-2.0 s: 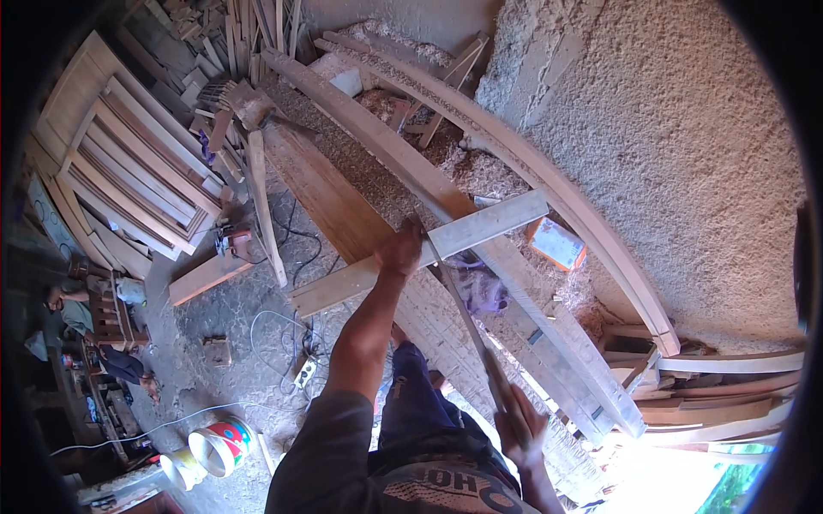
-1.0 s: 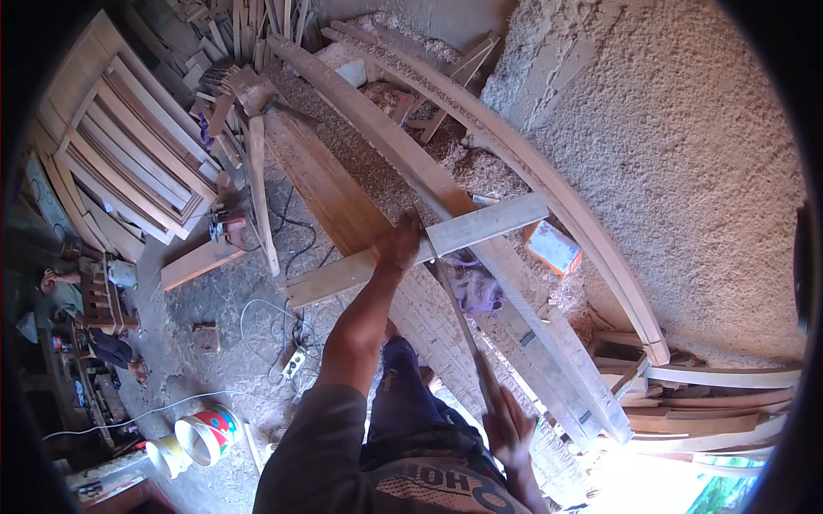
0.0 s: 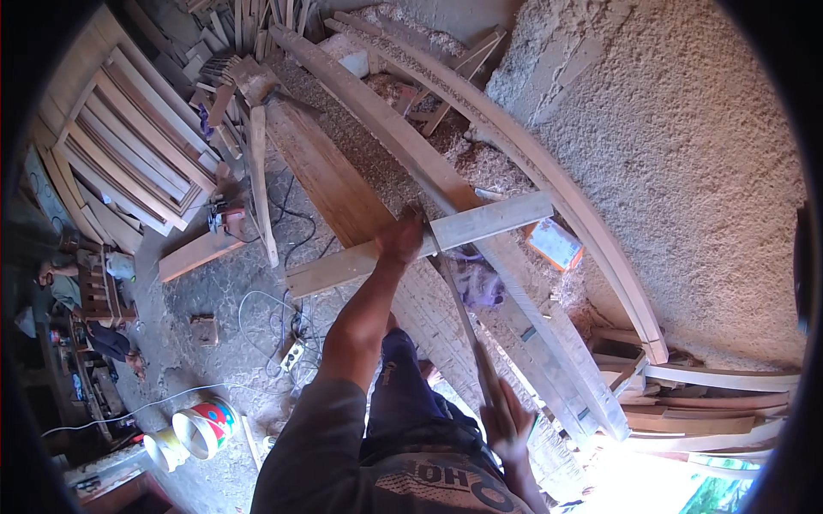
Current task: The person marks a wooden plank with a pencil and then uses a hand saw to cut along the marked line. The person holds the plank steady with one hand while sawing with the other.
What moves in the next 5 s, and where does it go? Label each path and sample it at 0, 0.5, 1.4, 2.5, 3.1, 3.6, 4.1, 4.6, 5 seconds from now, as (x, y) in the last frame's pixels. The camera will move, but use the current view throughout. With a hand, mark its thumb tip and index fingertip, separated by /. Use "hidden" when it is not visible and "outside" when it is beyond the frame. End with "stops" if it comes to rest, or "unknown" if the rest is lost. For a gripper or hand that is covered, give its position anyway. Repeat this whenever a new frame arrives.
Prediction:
hand saw: (462, 312) (463, 309) (446, 263) (468, 321) (469, 335) (469, 335) (471, 337) (469, 339) (463, 318)
right hand: (484, 400)/(496, 376) (485, 393)/(496, 370) (466, 340)/(479, 311) (466, 348)/(469, 316) (496, 417)/(500, 397) (492, 418)/(494, 393) (490, 420)/(496, 397) (486, 420)/(496, 396) (485, 405)/(493, 379)

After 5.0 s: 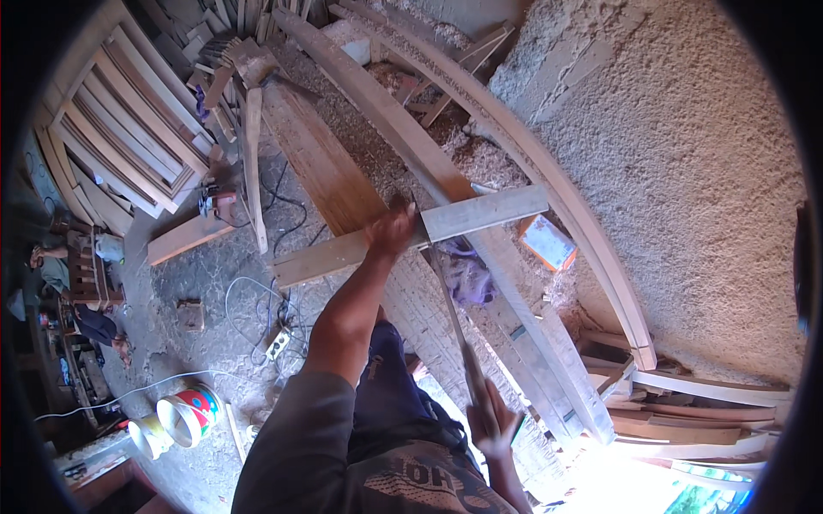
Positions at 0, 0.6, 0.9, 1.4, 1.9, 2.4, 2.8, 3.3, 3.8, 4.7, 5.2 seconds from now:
hand saw: (453, 315) (459, 335) (436, 253) (434, 253) (435, 255) (435, 256) (452, 290) (450, 303) (453, 323) stops
pale wooden plank: (440, 224) (439, 222) (442, 221) (439, 218) (441, 219) (441, 219) (447, 222) (444, 224) (442, 225) (440, 223) (472, 215)
left hand: (415, 209)/(402, 208) (412, 209)/(402, 205) (413, 205)/(404, 206) (409, 207)/(400, 207) (409, 205)/(398, 207) (410, 203)/(400, 208) (415, 206)/(403, 210) (414, 206)/(405, 209) (412, 204)/(403, 208) (409, 202)/(398, 210) (460, 238)/(470, 189)
right hand: (472, 404)/(481, 379) (475, 427)/(484, 404) (454, 333)/(466, 304) (448, 330)/(463, 300) (446, 330)/(459, 300) (445, 334)/(460, 304) (458, 369)/(472, 340) (459, 387)/(473, 359) (463, 407)/(476, 380) (464, 406)/(476, 382) (463, 408)/(482, 378)

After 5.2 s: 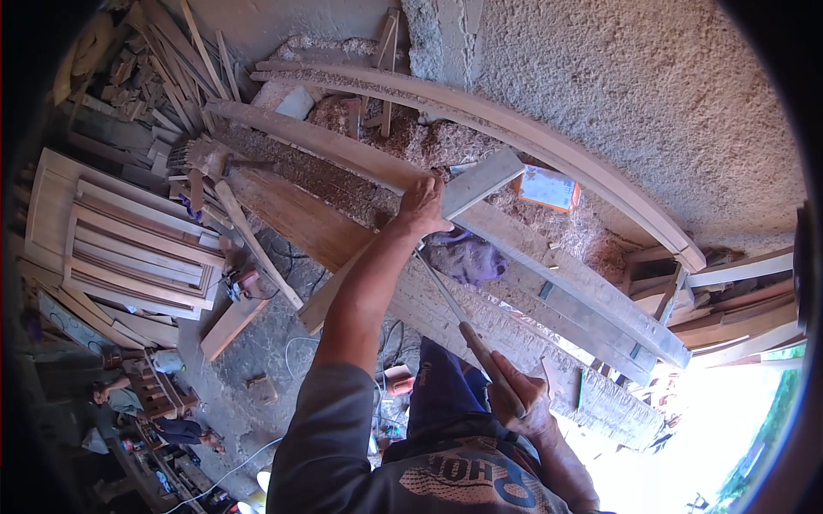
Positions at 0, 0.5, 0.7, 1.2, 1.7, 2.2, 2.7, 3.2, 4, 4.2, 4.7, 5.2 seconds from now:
hand saw: (457, 311) (473, 308) (492, 319) (482, 311) (488, 318) (497, 338) (512, 317) (468, 309) (436, 302) (436, 302) (434, 291) (479, 260)
pale wooden plank: (450, 202) (458, 197) (458, 194) (455, 194) (459, 195) (420, 143) (355, 239) (361, 265) (359, 303) (362, 302) (365, 297) (361, 312)
left hand: (449, 227)/(437, 179) (447, 225)/(436, 183) (452, 224)/(436, 185) (445, 225)/(435, 185) (440, 221)/(435, 186) (423, 183)/(391, 159) (353, 244)/(351, 247) (412, 297)/(402, 253) (409, 268)/(393, 252) (408, 265)/(394, 254) (416, 269)/(401, 255) (407, 292)/(386, 252)
right hand: (497, 389)/(500, 354) (509, 388)/(509, 361) (521, 397)/(522, 371) (515, 388)/(513, 364) (525, 396)/(526, 368) (544, 429)/(548, 407) (552, 410)/(564, 378) (519, 393)/(528, 358) (502, 375)/(500, 345) (504, 374)/(503, 343) (495, 358)/(496, 328) (507, 354)/(497, 333)

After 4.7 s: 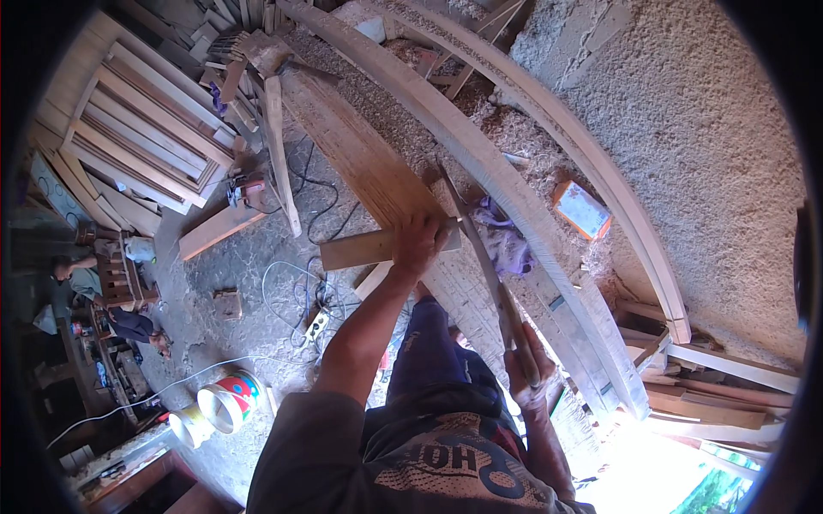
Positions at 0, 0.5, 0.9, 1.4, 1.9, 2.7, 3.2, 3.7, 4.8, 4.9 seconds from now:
hand saw: (486, 267) (526, 253) (523, 254) (557, 217) (557, 217) (557, 217) (527, 273) (521, 269) (448, 162) (458, 155)
pale wooden plank: (386, 245) (384, 261) (387, 267) (424, 280) (452, 252) (437, 217) (432, 214) (437, 208) (427, 176) (436, 175)
left hand: (447, 236)/(438, 217) (437, 256)/(432, 209) (443, 269)/(445, 214) (471, 294)/(480, 234) (493, 262)/(484, 193) (412, 213)/(404, 216) (407, 208)/(403, 211) (411, 204)/(405, 204) (416, 179)/(404, 168) (426, 190)/(410, 167)
right hand: (508, 350)/(523, 323) (509, 349)/(511, 327) (497, 331)/(497, 313) (501, 236)/(504, 237) (509, 234)/(503, 216) (515, 281)/(526, 260) (499, 358)/(503, 340) (505, 359)/(501, 326) (524, 334)/(538, 294) (525, 330)/(540, 290)

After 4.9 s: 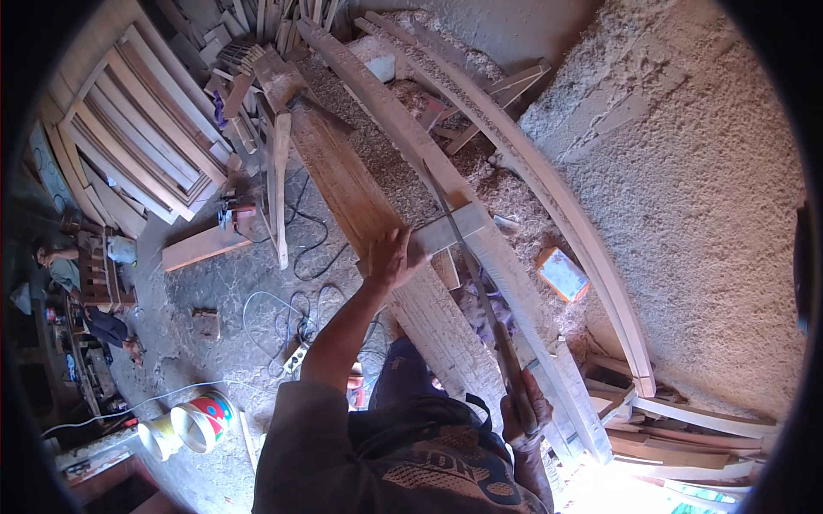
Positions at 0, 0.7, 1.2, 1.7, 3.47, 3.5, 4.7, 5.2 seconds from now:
hand saw: (481, 289) (446, 276) (447, 295) (441, 285) (449, 290) (448, 289) (392, 217) (401, 211)
pale wooden plank: (430, 239) (416, 230) stops
left hand: (419, 253)/(405, 228) (403, 224)/(395, 220) (404, 220)/(397, 220) (404, 220)/(399, 222) (401, 224)/(396, 224) (402, 223)/(397, 223) stops
right hand: (506, 400)/(523, 372) (489, 369)/(502, 341) (485, 361)/(499, 332) (488, 360)/(497, 331) (491, 364)/(500, 333) (496, 373)/(505, 341) (438, 268)/(444, 241) (444, 278)/(454, 246)

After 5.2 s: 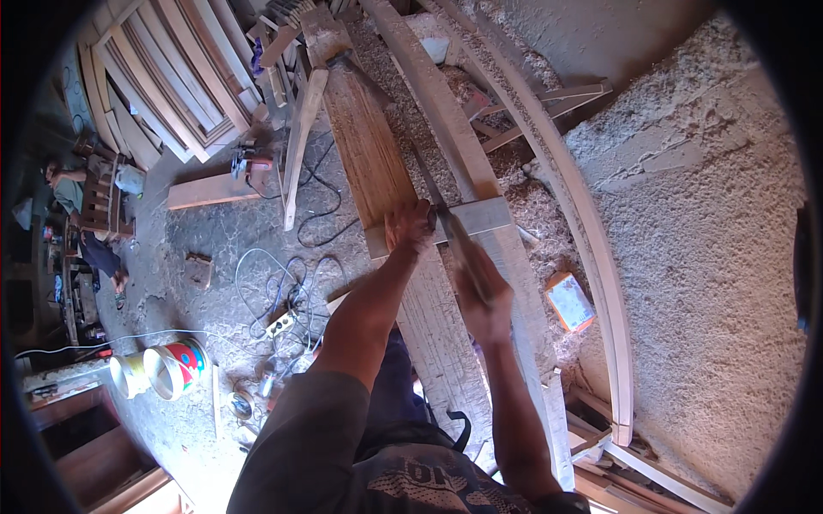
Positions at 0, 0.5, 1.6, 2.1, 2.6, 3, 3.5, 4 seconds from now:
hand saw: (438, 206) (439, 207) (445, 238) (446, 247) (448, 248) (444, 214) (441, 214) (435, 214)
right hand: (459, 287)/(477, 255) (459, 294)/(475, 263) (466, 329)/(482, 301) (464, 343)/(484, 312) (467, 344)/(485, 315) (457, 297)/(475, 267) (457, 300)/(472, 275) (457, 308)/(472, 280)

